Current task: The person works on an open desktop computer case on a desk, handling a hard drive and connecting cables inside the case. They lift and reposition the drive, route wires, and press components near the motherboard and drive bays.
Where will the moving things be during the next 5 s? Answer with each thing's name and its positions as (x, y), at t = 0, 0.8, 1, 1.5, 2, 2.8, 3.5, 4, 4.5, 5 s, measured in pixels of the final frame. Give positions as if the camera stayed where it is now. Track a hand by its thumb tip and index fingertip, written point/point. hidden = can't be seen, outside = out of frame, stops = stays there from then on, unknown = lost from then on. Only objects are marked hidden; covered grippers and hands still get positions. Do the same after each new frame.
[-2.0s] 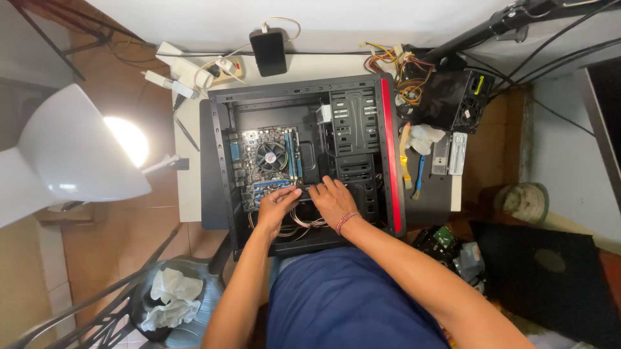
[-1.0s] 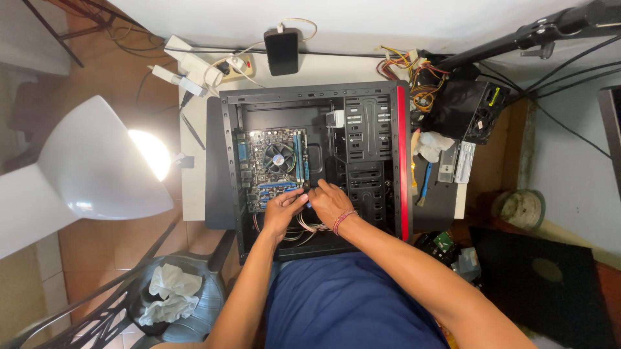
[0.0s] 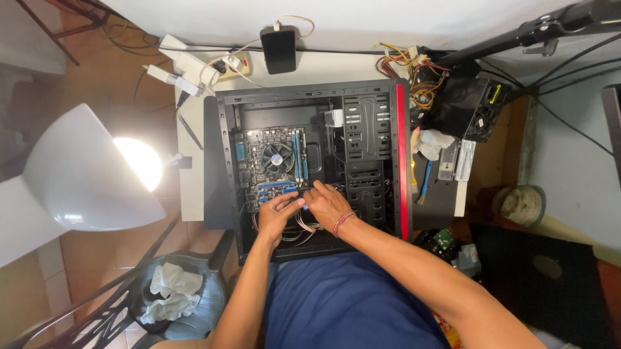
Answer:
3.5-inch hard drive: (309, 193) (309, 191) (309, 190) (307, 190) (308, 195) (301, 194) (301, 186) (299, 194) (381, 172) (390, 193)
small blue-handled screwdriver: (306, 207) (308, 204) (306, 203) (303, 203) (302, 214) (298, 213) (302, 209) (325, 203) (355, 196) (389, 188)
left hand: (301, 203)/(297, 193) (304, 200)/(300, 191) (302, 198)/(300, 189) (300, 198)/(299, 188) (299, 209)/(296, 198) (296, 209)/(290, 197) (297, 204)/(289, 187) (261, 180)/(291, 182) (316, 211)/(303, 193) (348, 241)/(336, 227)
right hand: (313, 202)/(313, 200) (316, 199)/(316, 198) (314, 199)/(314, 198) (312, 200)/(312, 198) (310, 208)/(308, 203) (300, 211)/(297, 193) (308, 202)/(298, 187) (307, 205)/(305, 185) (405, 177)/(387, 162) (418, 189)/(397, 177)

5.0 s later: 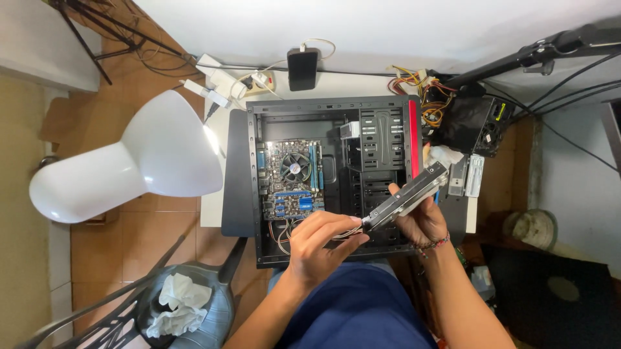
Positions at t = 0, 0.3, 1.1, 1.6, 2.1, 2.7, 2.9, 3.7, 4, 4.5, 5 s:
3.5-inch hard drive: (406, 197) (390, 188) (321, 210) (332, 215) (351, 221) (365, 225) (359, 222) (332, 213) (329, 214) (330, 211) (335, 185)
small blue-handled screwdriver: (404, 194) (427, 189) (438, 182) (421, 200) (416, 198) hidden hidden hidden hidden hidden hidden
left hand: (367, 236)/(356, 219) (353, 222)/(335, 183) (332, 217)/(313, 183) (335, 225)/(327, 184) (356, 239)/(337, 186) (343, 248)/(373, 185) (322, 232)/(374, 197) (299, 200)/(357, 215) (298, 196)/(342, 220) (294, 198)/(330, 221) (300, 182)/(337, 183)
right hand: (431, 198)/(411, 186) (411, 192)/(404, 178) (445, 173)/(435, 163) (409, 201)/(422, 200) (404, 201)/(418, 199) (420, 182)/(423, 182) (403, 193)/(389, 174) (375, 178)/(360, 178) (375, 180)/(364, 186) (405, 178)/(364, 173) (369, 170)/(356, 157)

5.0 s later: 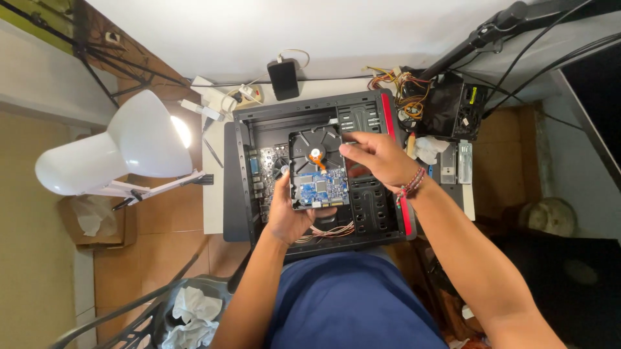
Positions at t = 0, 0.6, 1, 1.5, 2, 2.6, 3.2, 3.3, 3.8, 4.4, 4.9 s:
3.5-inch hard drive: (318, 168) (331, 177) (330, 175) (312, 180) (312, 194) (319, 191) (320, 194) (323, 194) (326, 182) stops
left hand: (286, 169)/(321, 167) (307, 193)/(318, 172) (304, 187)/(294, 162) (303, 176)/(289, 172) (284, 197)/(288, 183) (292, 200)/(295, 186) (304, 202)/(296, 194) (306, 202)/(297, 195) (309, 190)/(299, 188) (313, 185)/(294, 182) (316, 188)/(301, 178)
right hand: (345, 149)/(335, 141) (351, 157)/(336, 144) (349, 165)/(340, 141) (321, 190)/(310, 168) (338, 213)/(337, 218) (324, 198)/(323, 190) (326, 196)/(323, 194) (329, 195)/(325, 193) (331, 183)/(326, 182) (335, 179)/(329, 178) (334, 176)/(330, 177)

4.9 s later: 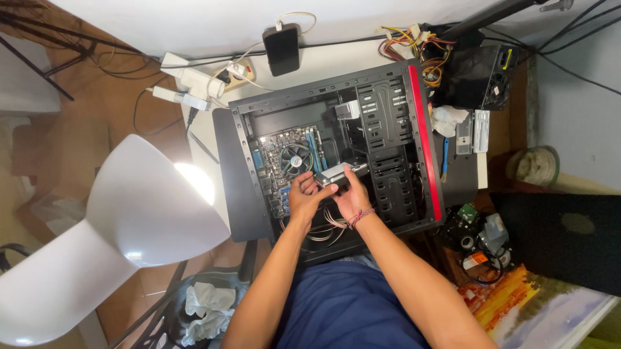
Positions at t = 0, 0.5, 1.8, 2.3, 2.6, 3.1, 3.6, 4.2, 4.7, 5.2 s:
3.5-inch hard drive: (342, 174) (340, 173) (339, 176) (340, 195) (345, 198) (346, 198) (347, 196) (347, 193) (351, 188) (356, 185)
left hand: (333, 187)/(310, 172) (332, 186)/(309, 173) (326, 188)/(308, 176) (324, 206)/(310, 192) (331, 211)/(321, 199) (330, 213)/(323, 199) (336, 209)/(322, 194) (344, 206)/(329, 191) (345, 199)/(330, 185) (354, 197)/(338, 183)
right hand: (349, 168)/(341, 167) (350, 166)/(341, 166) (344, 170)/(337, 171) (338, 189)/(332, 189) (344, 191)/(338, 191) (345, 192)/(339, 192) (350, 188)/(345, 190) (356, 184)/(350, 187) (363, 220)/(358, 209) (390, 213)/(385, 205)

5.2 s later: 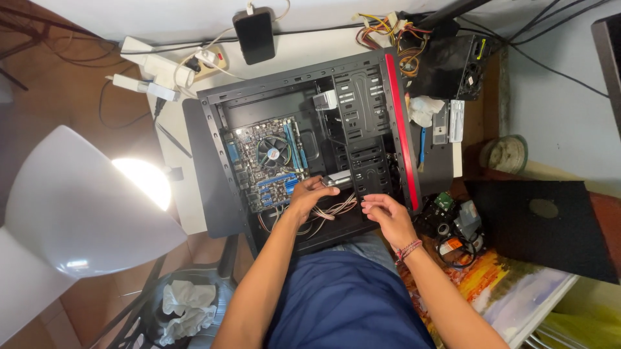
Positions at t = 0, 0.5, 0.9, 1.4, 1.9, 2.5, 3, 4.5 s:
left hand: (335, 192)/(320, 178) (344, 189)/(332, 176) (347, 186)/(329, 175) (348, 183)/(331, 172) (350, 183)/(335, 171) (347, 184)/(334, 172) (342, 185)/(330, 171) (314, 201)/(306, 181)
right hand: (371, 207)/(365, 199) (376, 206)/(371, 198) (379, 204)/(375, 197) stops

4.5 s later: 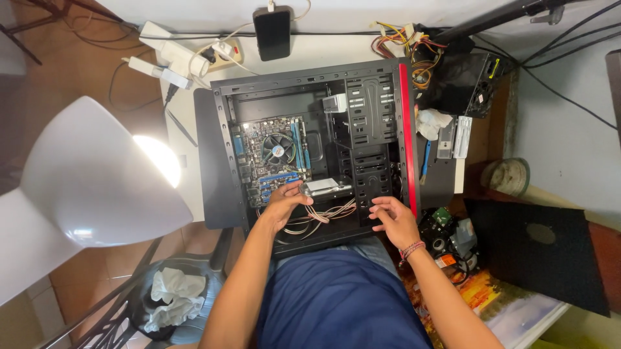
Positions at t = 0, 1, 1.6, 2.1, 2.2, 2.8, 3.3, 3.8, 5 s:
3.5-inch hard drive: (327, 186) (326, 183) (315, 179) (331, 177) (336, 176) (401, 182) (413, 199) (414, 205) (408, 186)
left hand: (309, 202)/(303, 182) (306, 196)/(301, 178) (298, 198)/(281, 181) (311, 212)/(295, 179) (320, 216)/(297, 176) (372, 246)/(376, 220) (370, 264)/(370, 238) (393, 263)/(380, 203) (401, 274)/(386, 195)
right hand: (377, 208)/(374, 201) (376, 207)/(372, 200) (358, 201)/(356, 190) (351, 179)/(344, 163) (361, 179)/(348, 161) (426, 159)/(365, 155) (432, 165)/(377, 157) (430, 168)/(380, 167) (447, 164)/(384, 153)

